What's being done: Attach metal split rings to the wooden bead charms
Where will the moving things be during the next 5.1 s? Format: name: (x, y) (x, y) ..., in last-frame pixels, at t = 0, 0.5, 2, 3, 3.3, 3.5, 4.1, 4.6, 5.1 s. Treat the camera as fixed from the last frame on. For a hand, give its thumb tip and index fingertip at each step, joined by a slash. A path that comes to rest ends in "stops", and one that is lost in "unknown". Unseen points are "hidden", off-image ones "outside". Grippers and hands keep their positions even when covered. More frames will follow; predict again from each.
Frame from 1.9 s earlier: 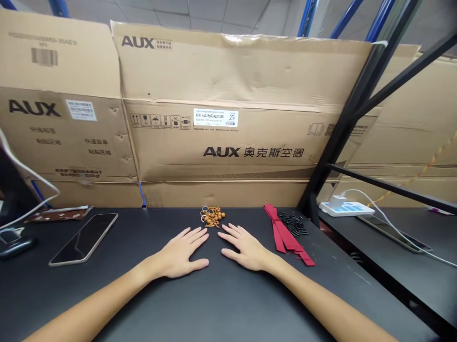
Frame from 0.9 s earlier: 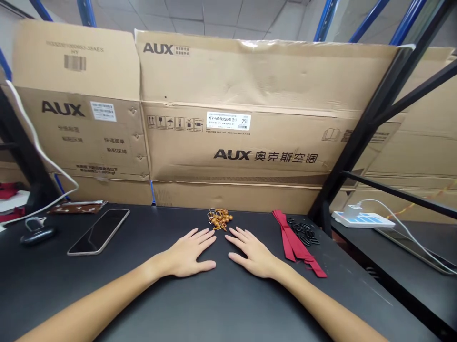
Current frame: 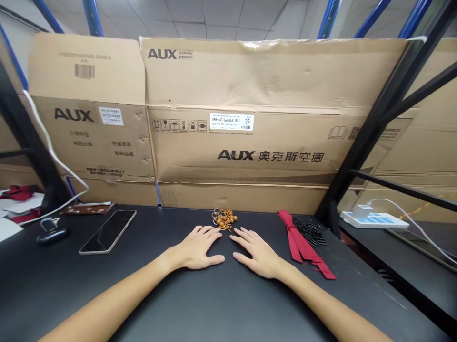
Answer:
wooden bead charm: (226, 227) (225, 231) (231, 254) (231, 253) (231, 252) (232, 253) (242, 237) stops
metal split ring: hidden (218, 232) (226, 250) (226, 251) (226, 252) (226, 253) hidden hidden (202, 224)
metal split ring: hidden hidden (216, 221) (216, 221) (216, 221) (216, 221) (216, 221) (216, 223) (227, 251)
left hand: (224, 260)/(224, 237) (224, 260)/(223, 240) (227, 258)/(228, 261) (224, 255)/(225, 259) (227, 260)/(226, 258) (225, 256)/(225, 260) (210, 235)/(211, 235) (215, 237)/(221, 232) (225, 255)/(230, 257)
right hand: (235, 255)/(230, 238) (233, 251)/(230, 238) (236, 253)/(235, 256) (237, 252)/(236, 255) (236, 254)/(235, 256) (236, 254)/(236, 255) (246, 237)/(242, 230) (246, 238)/(242, 230) (237, 252)/(230, 243)

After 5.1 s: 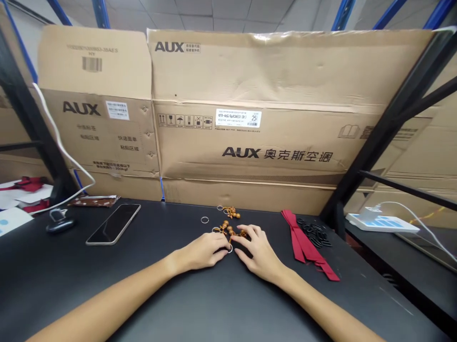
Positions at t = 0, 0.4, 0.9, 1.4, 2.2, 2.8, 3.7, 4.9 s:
wooden bead charm: (231, 234) (233, 242) (235, 251) (234, 252) (240, 253) (239, 256) (241, 255) (245, 246)
metal split ring: (229, 248) (232, 257) (233, 252) (232, 250) (236, 247) (236, 247) (235, 254) (226, 249)
left hand: (228, 252)/(232, 254) (231, 264)/(232, 263) (229, 257)/(231, 259) (232, 257)/(231, 259) (237, 261)/(238, 253) (235, 253)/(236, 254) (233, 255)/(233, 258) (225, 254)/(224, 254)
right hand: (239, 249)/(232, 240) (238, 250)/(234, 250) (239, 248)/(239, 255) (237, 254)/(236, 258) (238, 244)/(239, 255) (240, 246)/(239, 253) (243, 244)/(243, 254) (243, 251)/(242, 244)

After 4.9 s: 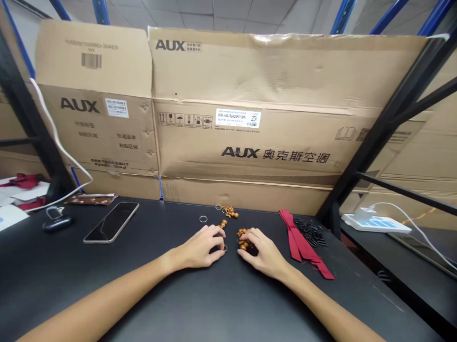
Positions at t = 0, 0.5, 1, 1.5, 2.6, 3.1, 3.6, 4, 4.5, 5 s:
wooden bead charm: (243, 245) (246, 234) hidden hidden (250, 230) stops
wooden bead charm: (224, 223) (224, 223) (224, 228) (231, 247) (229, 253) (233, 252) (241, 254) (236, 251) stops
metal split ring: (224, 248) (211, 235) (199, 224) stops
metal split ring: (214, 229) (214, 229) (221, 237) (230, 257) (230, 255) (231, 255) (232, 253) stops
left hand: (223, 252)/(222, 253) (208, 235)/(204, 238) (220, 245)/(225, 244) (227, 262)/(227, 262) (230, 262)/(226, 259) (229, 260)/(227, 259) (228, 256)/(229, 259) (226, 251)/(228, 255) (230, 257)/(229, 257) (229, 254)/(230, 259)
right hand: (241, 250)/(240, 243) (250, 237)/(242, 233) (245, 241)/(237, 232) (238, 249)/(229, 244) (235, 253)/(234, 255) (236, 249)/(235, 253) (238, 252)/(233, 254) (237, 250)/(236, 257) (234, 249)/(237, 260) (236, 245)/(239, 257)

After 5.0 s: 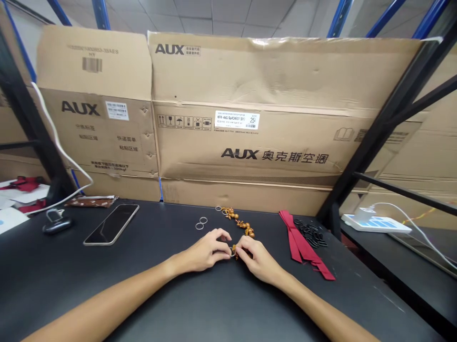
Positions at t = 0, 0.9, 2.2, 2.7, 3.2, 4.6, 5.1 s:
wooden bead charm: (227, 213) (227, 213) (227, 213) (228, 212) (227, 223) (229, 236) (228, 240)
left hand: (229, 256)/(231, 260) (229, 257)/(231, 259) (208, 228)/(212, 229) (205, 224)/(211, 226) (204, 224)/(207, 223) (219, 239)/(218, 248) (219, 237)/(218, 246)
right hand: (236, 247)/(239, 258) (236, 248)/(238, 258) (233, 228)/(233, 225) (235, 222)/(232, 217) (234, 228)/(231, 230) (233, 239)/(226, 240) (225, 242)/(224, 244)

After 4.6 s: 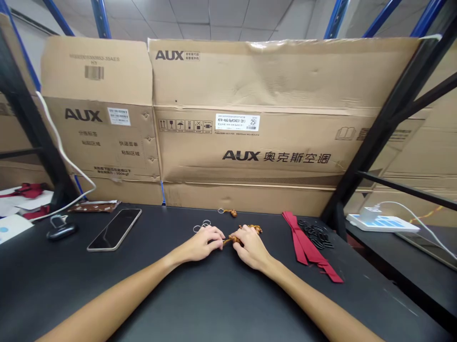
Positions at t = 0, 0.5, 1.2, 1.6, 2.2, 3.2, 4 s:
metal split ring: (224, 242) (224, 244) (220, 242) (224, 243) (222, 244) (221, 245) (209, 232)
left hand: (223, 242)/(222, 252) (223, 240)/(222, 249) (220, 237)/(222, 239) (222, 241)/(222, 244) (219, 238)/(219, 242) (220, 238)/(220, 239) (207, 229)/(209, 225)
right hand: (237, 242)/(230, 243) (229, 246)/(228, 247) (227, 246)/(228, 251) (227, 245)/(227, 251) (225, 247)/(226, 253) (225, 246)/(225, 252) (236, 233)/(234, 232)

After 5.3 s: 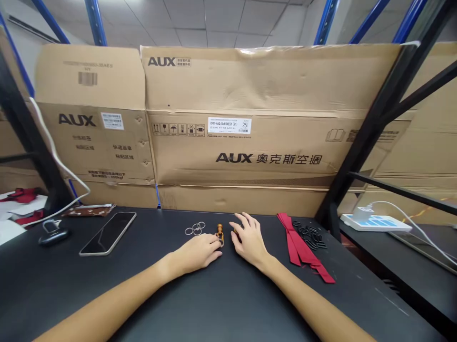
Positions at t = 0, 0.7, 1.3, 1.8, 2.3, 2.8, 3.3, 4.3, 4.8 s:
wooden bead charm: (220, 232) (217, 250) hidden hidden (219, 246) (218, 245) (230, 238) (234, 239) hidden
metal split ring: (221, 243) (218, 252) (218, 245) (218, 244) (219, 247) (217, 245) (210, 239) hidden hidden
left hand: (221, 253)/(221, 250) (220, 256)/(219, 255) (218, 248)/(217, 252) (216, 246)/(218, 250) (219, 250)/(219, 253) (217, 248)/(220, 252) (212, 242)/(209, 246) (200, 230)/(204, 227) (194, 226)/(198, 223)
right hand: (234, 233)/(229, 225) (224, 247)/(222, 251) (223, 246)/(222, 249) (224, 247)/(222, 250) (225, 244)/(223, 247) (223, 245)/(222, 249) (231, 237)/(229, 239) (227, 239)/(228, 229) (237, 230)/(235, 224)

